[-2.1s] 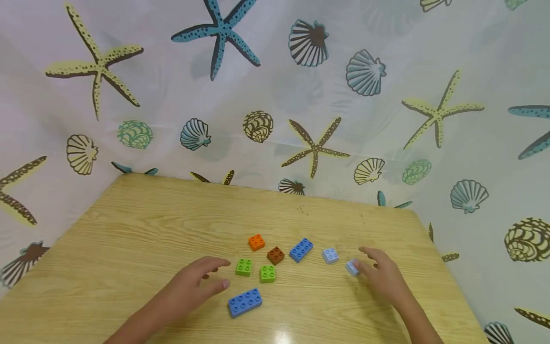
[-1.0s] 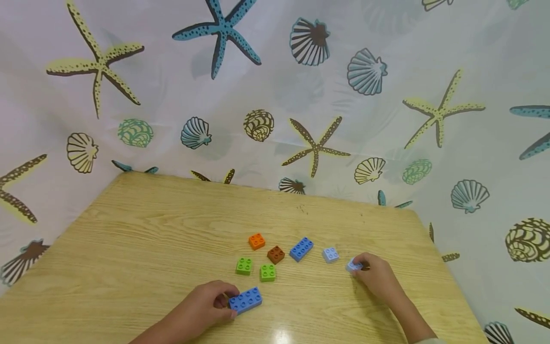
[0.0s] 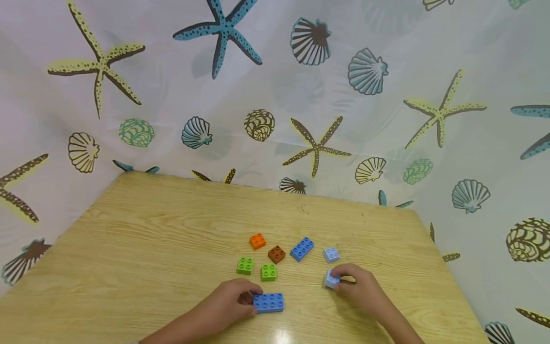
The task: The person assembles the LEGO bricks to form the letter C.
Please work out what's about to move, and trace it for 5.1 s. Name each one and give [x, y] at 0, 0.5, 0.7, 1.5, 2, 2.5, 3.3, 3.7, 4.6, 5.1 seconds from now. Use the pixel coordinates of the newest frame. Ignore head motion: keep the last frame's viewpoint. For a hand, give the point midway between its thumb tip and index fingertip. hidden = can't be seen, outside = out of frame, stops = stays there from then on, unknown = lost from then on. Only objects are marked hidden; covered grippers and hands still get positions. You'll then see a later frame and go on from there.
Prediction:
long blue brick: [268, 303] [282, 302] [286, 302] stops
small light blue brick: [332, 279] [317, 290] [311, 293] [305, 295] stops
left hand: [250, 290] [261, 289] [265, 288] [268, 287] [268, 287] [268, 288] [268, 288] [252, 267] [236, 251] [238, 255]
right hand: [313, 269] [298, 280] [293, 283] [287, 287] [286, 288] [287, 284] stops

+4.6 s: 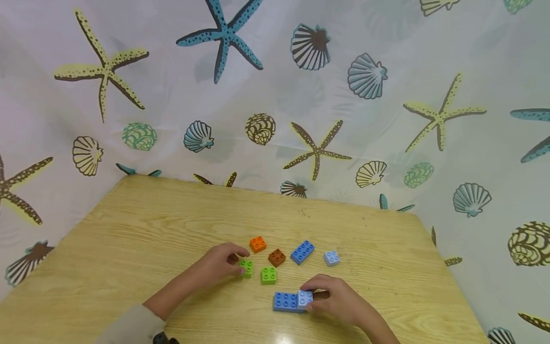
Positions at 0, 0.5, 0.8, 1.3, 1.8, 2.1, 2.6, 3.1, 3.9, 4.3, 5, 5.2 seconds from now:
small green brick: [246, 269] [246, 269] [245, 270] [251, 278] [266, 292] [270, 295] [273, 298] [274, 299] [270, 305] stops
left hand: [237, 253] [238, 258] [238, 258] [244, 265] [258, 279] [262, 281] [265, 283] [266, 285] [251, 259] [256, 263] stops

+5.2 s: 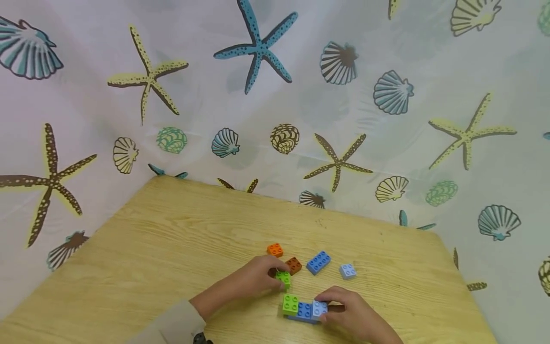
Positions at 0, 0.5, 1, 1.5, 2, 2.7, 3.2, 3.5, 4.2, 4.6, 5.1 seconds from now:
small green brick: [284, 280] [287, 287] [291, 299] [294, 299] [294, 299] [292, 305] stops
small orange brick: [275, 250] [275, 250] [275, 250] [275, 250] [275, 250] [275, 250] [276, 250] [275, 249] [274, 252] [274, 257] [281, 271]
left hand: [274, 267] [277, 274] [281, 285] [283, 287] [283, 286] [274, 260] [266, 238] [267, 240] [265, 243] [263, 247] [272, 259]

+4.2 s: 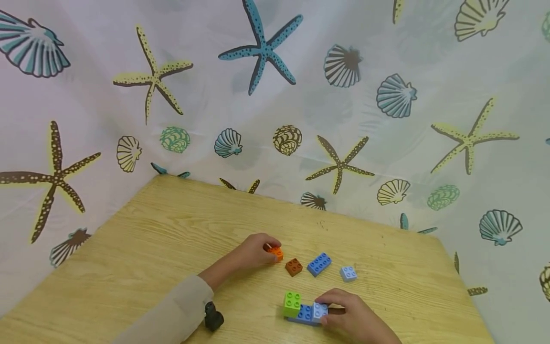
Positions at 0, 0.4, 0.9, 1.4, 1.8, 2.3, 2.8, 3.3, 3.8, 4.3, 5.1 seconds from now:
small orange brick: [275, 253] [275, 258] [283, 272] [293, 292] [295, 295] stops
left hand: [266, 244] [265, 248] [273, 260] [285, 278] [286, 282] stops

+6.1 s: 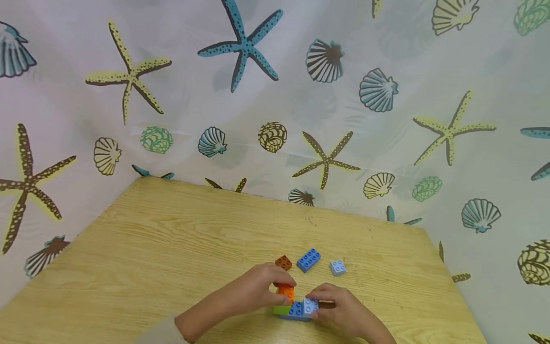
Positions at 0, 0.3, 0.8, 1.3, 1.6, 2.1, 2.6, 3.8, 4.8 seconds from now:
small brown brick: [284, 263] [284, 263] [284, 263] [284, 263] [284, 263] [284, 263] [283, 262] [280, 257] [283, 279]
left hand: [278, 283] [278, 283] [277, 284] [277, 281] [276, 277] [267, 245] [271, 253] [269, 247] [272, 266]

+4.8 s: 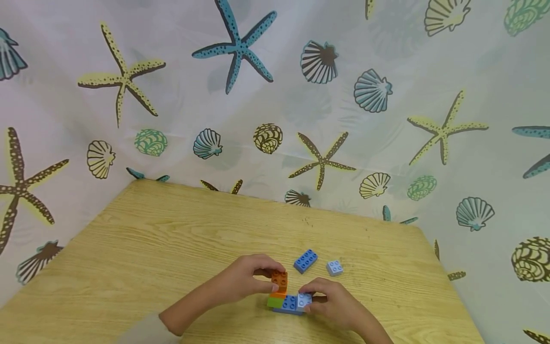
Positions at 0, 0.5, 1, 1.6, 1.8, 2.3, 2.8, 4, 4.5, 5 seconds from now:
right hand: [284, 287] [284, 286] [284, 286] [277, 269] [268, 269] [266, 271] unknown

